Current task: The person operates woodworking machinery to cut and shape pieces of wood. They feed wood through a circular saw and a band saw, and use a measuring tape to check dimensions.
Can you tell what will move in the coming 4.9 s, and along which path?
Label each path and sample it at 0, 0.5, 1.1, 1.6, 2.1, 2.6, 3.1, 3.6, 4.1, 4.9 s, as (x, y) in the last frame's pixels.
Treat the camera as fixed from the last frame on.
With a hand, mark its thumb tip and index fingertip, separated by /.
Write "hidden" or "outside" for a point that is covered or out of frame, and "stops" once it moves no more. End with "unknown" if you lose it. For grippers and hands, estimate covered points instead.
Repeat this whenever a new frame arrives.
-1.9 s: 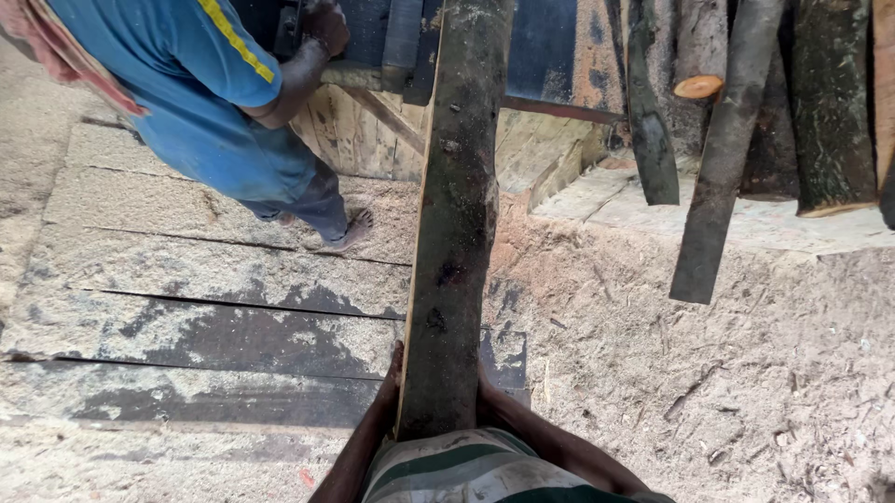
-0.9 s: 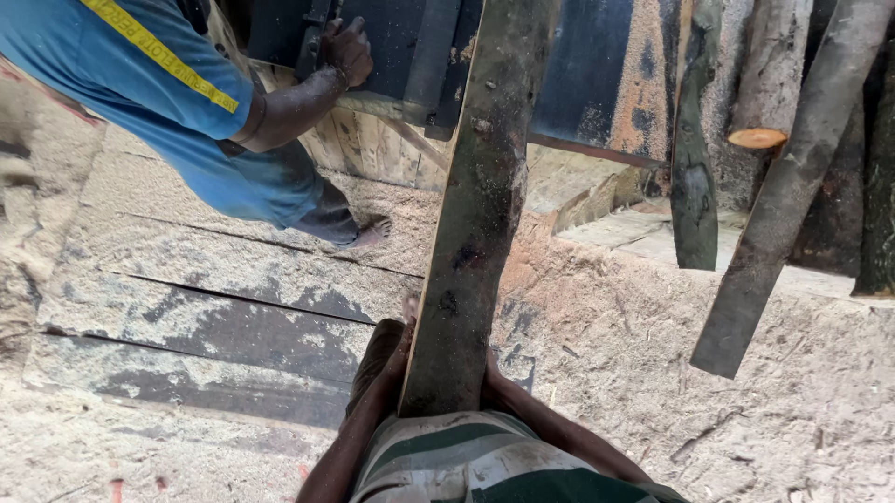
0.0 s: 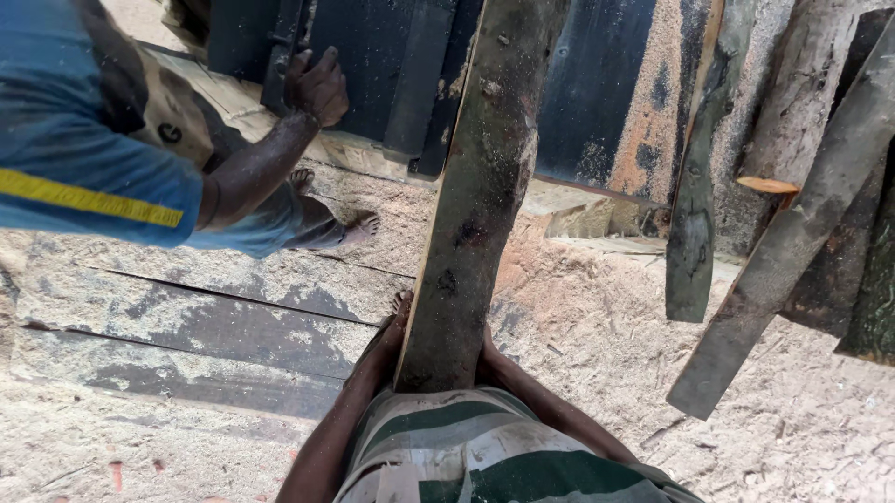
thick knotty green-barked log: (478, 193) (483, 149) (500, 95) (510, 43) (503, 23) (500, 18) (512, 0) outside outside outside
left hand: (407, 292)/(438, 301) (415, 242)/(429, 250) (478, 217)/(440, 161) (484, 145)/(452, 99) (474, 81)/(451, 61) (476, 27)/(458, 7) outside outside unknown
right hand: (475, 309)/(440, 320) (508, 235)/(471, 250) (475, 180)/(525, 156) (489, 104)/(542, 91) (492, 55)/(545, 46) (579, 108)/(603, 97) (588, 134)/(611, 114) (595, 127)/(617, 106) (592, 128)/(617, 107) (575, 136)/(606, 110)

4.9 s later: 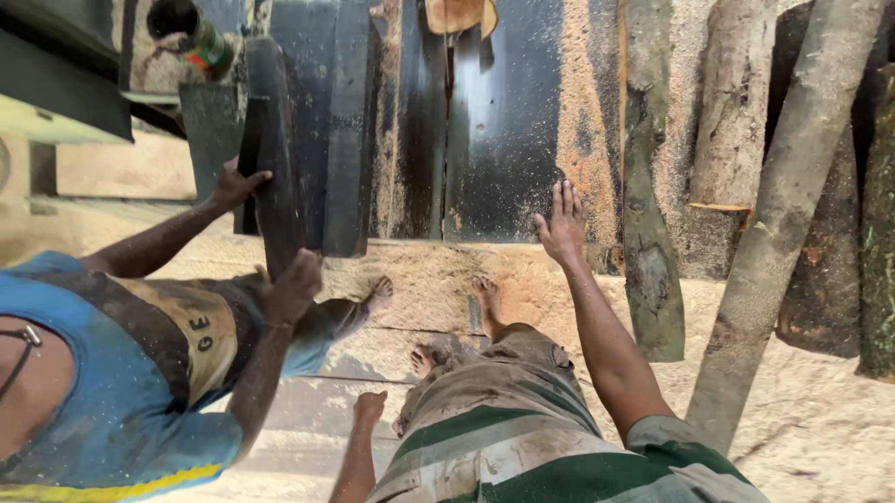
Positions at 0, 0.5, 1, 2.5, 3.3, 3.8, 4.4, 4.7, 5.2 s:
thin tapered bark slab: (643, 175) (640, 238) (547, 278) (455, 307) (458, 262) (476, 211) (478, 159) (456, 136) (444, 120)
left hand: (394, 384)/(387, 398) (422, 376)/(415, 372) (427, 395)/(423, 384) (424, 460)/(437, 492) (433, 418)/(441, 455) (429, 358)/(444, 372) (446, 268)/(438, 243) (421, 223)/(413, 201) (416, 176)/(411, 167)
right hand: (537, 214)/(561, 183) (649, 317)/(689, 309) (543, 342)/(568, 337) (431, 447)/(439, 411) (434, 411)/(452, 381) (448, 334)/(449, 327) (454, 209)/(453, 222) (432, 164)/(434, 182) (425, 123)/(430, 139)

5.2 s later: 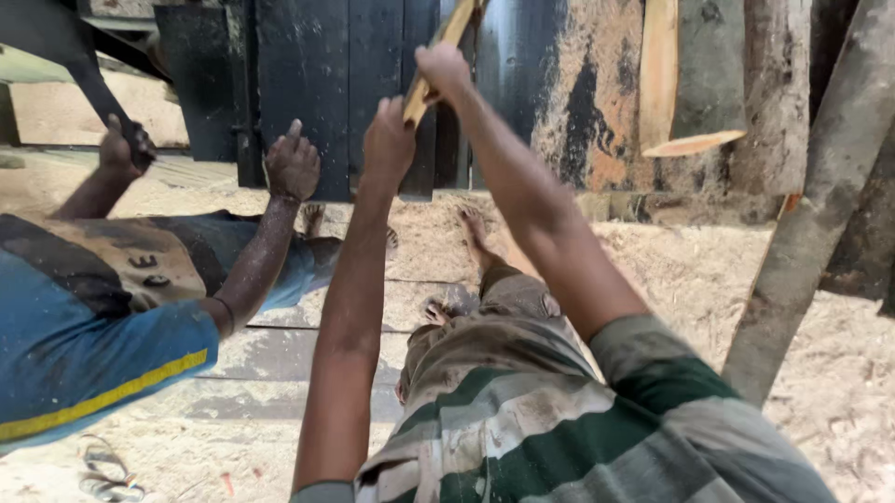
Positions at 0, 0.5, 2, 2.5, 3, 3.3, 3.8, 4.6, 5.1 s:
thin tapered bark slab: (445, 49) (467, 121) (455, 75) (454, 71) (456, 15) (450, 10) stops
narrow bark slab with dark knotted end: hidden hidden outside (571, 108) (571, 105) (548, 113) (520, 185) (512, 193) (483, 233)
left hand: (410, 128)/(404, 117) (452, 244)/(439, 232) (444, 173)/(465, 189) (439, 137)/(457, 149) (437, 54)/(454, 77) (461, 169)/(465, 181) (476, 324)/(494, 328) (473, 345)/(482, 341) (445, 375)/(455, 369)
right hand: (420, 56)/(428, 75) (481, 151)/(484, 144) outside (560, 256)/(570, 242) (555, 252)/(571, 241) (525, 264)/(533, 259) (497, 334)/(510, 338) (505, 340)/(529, 311) (455, 344)/(497, 304)

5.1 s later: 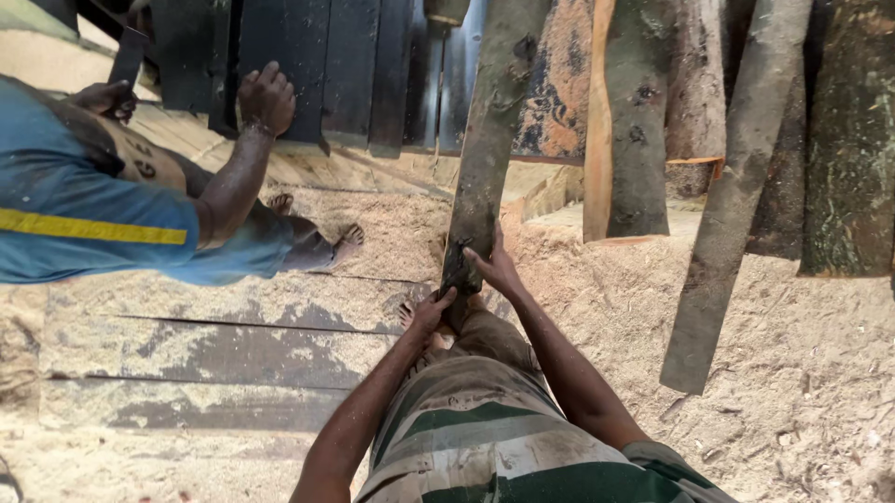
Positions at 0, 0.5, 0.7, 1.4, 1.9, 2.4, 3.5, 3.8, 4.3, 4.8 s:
narrow bark slab with dark knotted end: (492, 147) (452, 214) (443, 211) (451, 113) (458, 57) (463, 60) (465, 25) (457, 23) outside outside
left hand: (453, 286)/(459, 291) (443, 368)/(438, 359) (440, 366)/(430, 356) (448, 267)/(425, 253) (460, 180)/(427, 143) (462, 185)/(433, 145) (461, 88)/(437, 50) (471, 109)/(431, 72) (415, 282)/(400, 284) (415, 272)/(406, 283)
right hand: (465, 250)/(502, 217) (426, 317)/(478, 268) (422, 314)/(469, 263) (446, 187)/(471, 164) (458, 105)/(481, 85) (453, 149)/(484, 115) (495, 131)/(512, 99) (519, 154)/(533, 129) (525, 107)/(562, 84) (517, 98)/(548, 73)

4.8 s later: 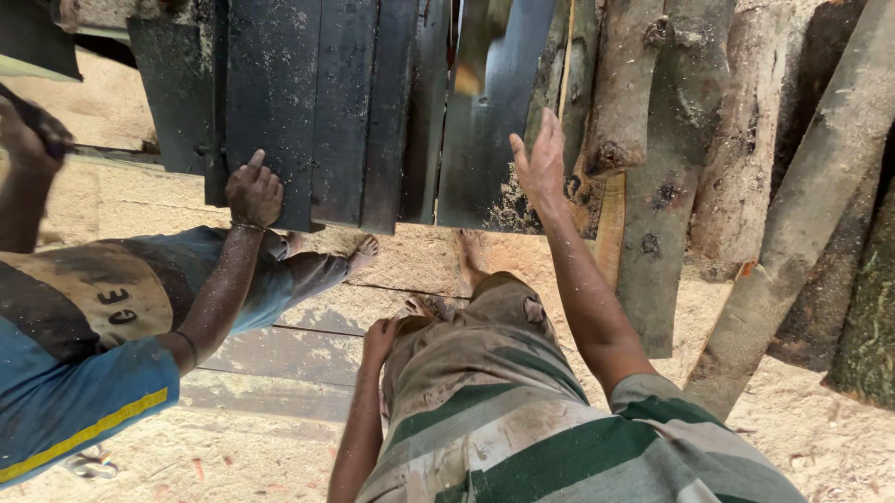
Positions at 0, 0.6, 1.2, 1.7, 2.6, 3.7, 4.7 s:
narrow bark slab with dark knotted end: (478, 42) (425, 208) (374, 268) (405, 151) hidden hidden hidden
bunch of thin wood offcuts: (566, 63) (566, 63) (566, 63) (566, 63) (579, 85) (570, 148) (541, 160)
short bark strip: hidden hidden hidden hidden hidden (531, 151) (487, 120)
left hand: (400, 308)/(393, 313) (407, 307)/(414, 301) (372, 386)/(378, 383) (388, 247)/(386, 243) (384, 265)/(387, 278) (493, 204)/(499, 216) (542, 235)/(534, 239)
right hand: (512, 137)/(550, 108) (409, 233)/(455, 201) (369, 324)/(413, 279) (389, 162)/(435, 120) (528, 124)/(594, 115) (532, 216)/(549, 200) (502, 89)/(516, 82)

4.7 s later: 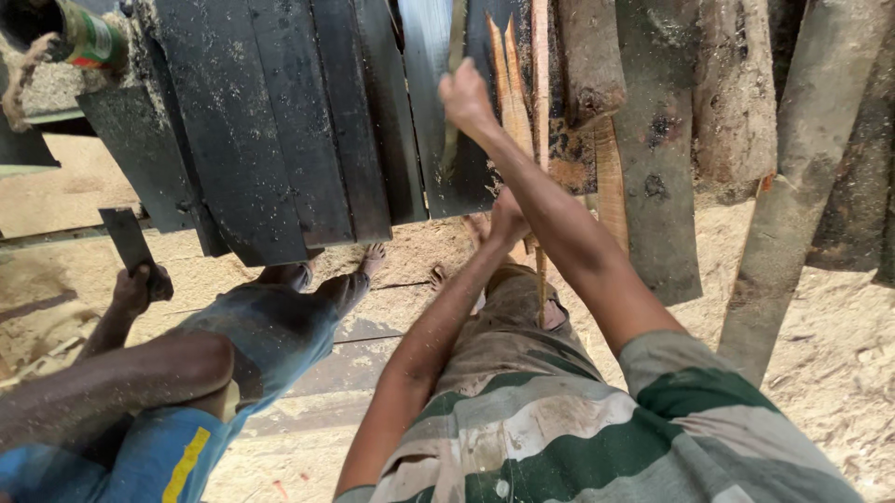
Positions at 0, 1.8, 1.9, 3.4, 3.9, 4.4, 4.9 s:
dark brown log with branch stub: (593, 59) hidden hidden (615, 172) (587, 282) (587, 295) (592, 301)
left hand: (544, 198)/(537, 204) (372, 441)/(370, 406) (409, 421)/(405, 392) (629, 283)/(616, 269) (602, 403)/(591, 392) (599, 407)/(577, 397) (603, 413)/(585, 401)
right hand: (461, 52)/(475, 39) outside/(589, 502) (542, 484)/(537, 482) (594, 253)/(644, 209) (602, 382)/(624, 337) (598, 382)/(625, 344) (603, 388)/(634, 350)

